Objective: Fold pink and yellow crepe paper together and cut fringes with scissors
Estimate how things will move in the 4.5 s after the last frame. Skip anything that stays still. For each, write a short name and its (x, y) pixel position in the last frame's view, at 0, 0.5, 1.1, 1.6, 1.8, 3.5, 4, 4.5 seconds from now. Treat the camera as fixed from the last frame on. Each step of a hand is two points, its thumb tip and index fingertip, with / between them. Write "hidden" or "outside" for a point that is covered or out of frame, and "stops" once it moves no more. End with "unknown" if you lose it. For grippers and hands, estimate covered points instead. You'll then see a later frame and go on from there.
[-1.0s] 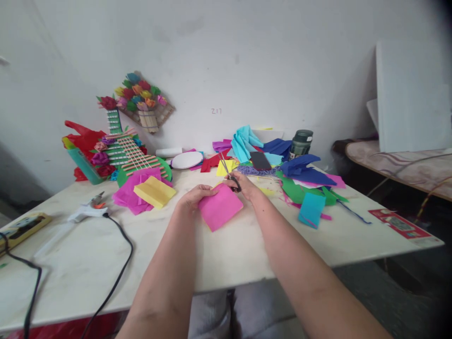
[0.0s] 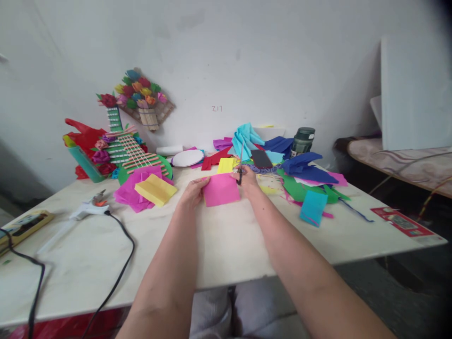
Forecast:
stacked pink and yellow crepe paper: (221, 190) (220, 188) (217, 187) (217, 188) (220, 194) (218, 179) stops

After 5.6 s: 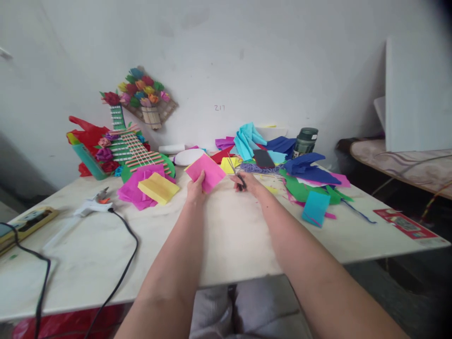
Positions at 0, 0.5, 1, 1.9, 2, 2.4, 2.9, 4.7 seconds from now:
left hand: (204, 171)/(203, 170) (202, 170)/(200, 169) (202, 170)/(200, 169) (210, 171)/(209, 170) (210, 171)/(209, 170) (210, 171)/(208, 171) (210, 172)/(209, 172) (220, 175)/(215, 174)
right hand: (229, 177)/(234, 181) (232, 181)/(236, 184) (231, 188)/(234, 186) (229, 174)/(236, 170) (229, 173)/(236, 170) (230, 174)/(236, 170) (230, 174)/(235, 171) (227, 176)/(232, 173)

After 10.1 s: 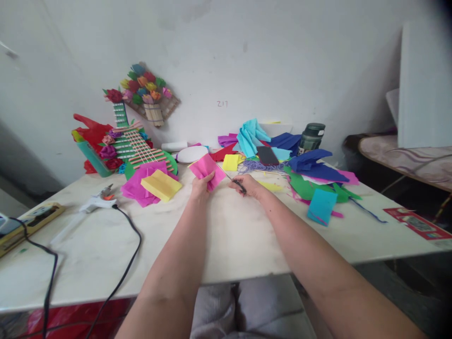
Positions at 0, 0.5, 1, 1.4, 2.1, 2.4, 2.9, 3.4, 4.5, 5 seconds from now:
stacked pink and yellow crepe paper: (207, 172) (207, 172) (207, 171) (207, 172) (217, 172) (223, 174) stops
black-handled scissors: (232, 180) (233, 180) (238, 178) (249, 177) (261, 180) stops
left hand: (215, 172)/(209, 169) (215, 171)/(209, 169) (214, 171)/(209, 169) (215, 171)/(210, 169) (225, 174)/(220, 171) (232, 176)/(228, 172) (221, 174)/(220, 176) (223, 175)/(224, 177) stops
right hand: (227, 185)/(232, 187) (227, 184)/(234, 188) (231, 184)/(236, 181) (248, 183)/(252, 181) (234, 168)/(235, 174) (228, 171)/(234, 178) (236, 170)/(241, 178) (236, 170)/(241, 178) (233, 172)/(235, 173) (233, 171)/(240, 176)

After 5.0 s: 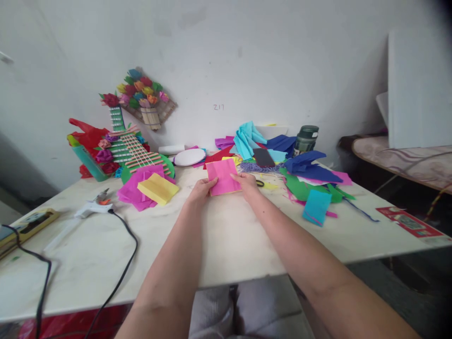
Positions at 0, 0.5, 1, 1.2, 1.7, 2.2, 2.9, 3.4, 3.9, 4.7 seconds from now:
stacked pink and yellow crepe paper: (223, 177) (224, 178) (225, 180) (226, 179) (223, 179) (224, 180) (226, 184) (226, 185) (221, 179) (227, 194)
left hand: (221, 178)/(222, 181) (221, 179)/(222, 181) (221, 181)/(223, 182) (221, 181)/(223, 182) (219, 180)/(221, 180) (221, 180)/(221, 181) (223, 185)/(224, 184) (222, 185)/(224, 184) (217, 178)/(217, 176) (223, 188)/(223, 187)
right hand: (230, 173)/(237, 179) (233, 170)/(236, 176) (232, 172)/(235, 177) (233, 172)/(236, 178) (231, 173)/(233, 177) (231, 173)/(234, 177) (232, 172)/(233, 173) (233, 172)/(233, 173) (232, 169)/(231, 171) (229, 183)/(231, 184)

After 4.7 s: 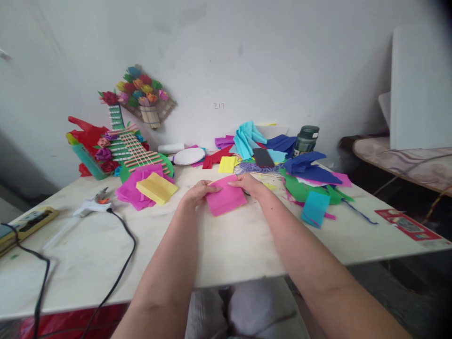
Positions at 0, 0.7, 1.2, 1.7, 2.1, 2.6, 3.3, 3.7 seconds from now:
stacked pink and yellow crepe paper: (226, 195) (226, 170) (220, 173) (218, 172) (217, 172) (212, 172) (208, 171) (205, 171)
black-handled scissors: (254, 183) (254, 183) (254, 183) (254, 183) (254, 183) (243, 182) (242, 185) (246, 183)
left hand: (222, 189)/(222, 188) (218, 173)/(221, 171) (223, 174)/(221, 169) (220, 174)/(218, 171) (224, 175)/(221, 173) (220, 175)/(216, 174) (215, 175)/(211, 175) (212, 174)/(208, 174)
right hand: (228, 184)/(230, 184) (235, 168)/(235, 169) (231, 171)/(232, 171) (228, 175)/(230, 175) (227, 174)/(229, 176) (243, 175)/(241, 174) (250, 190)/(248, 183) (254, 186)/(249, 181)

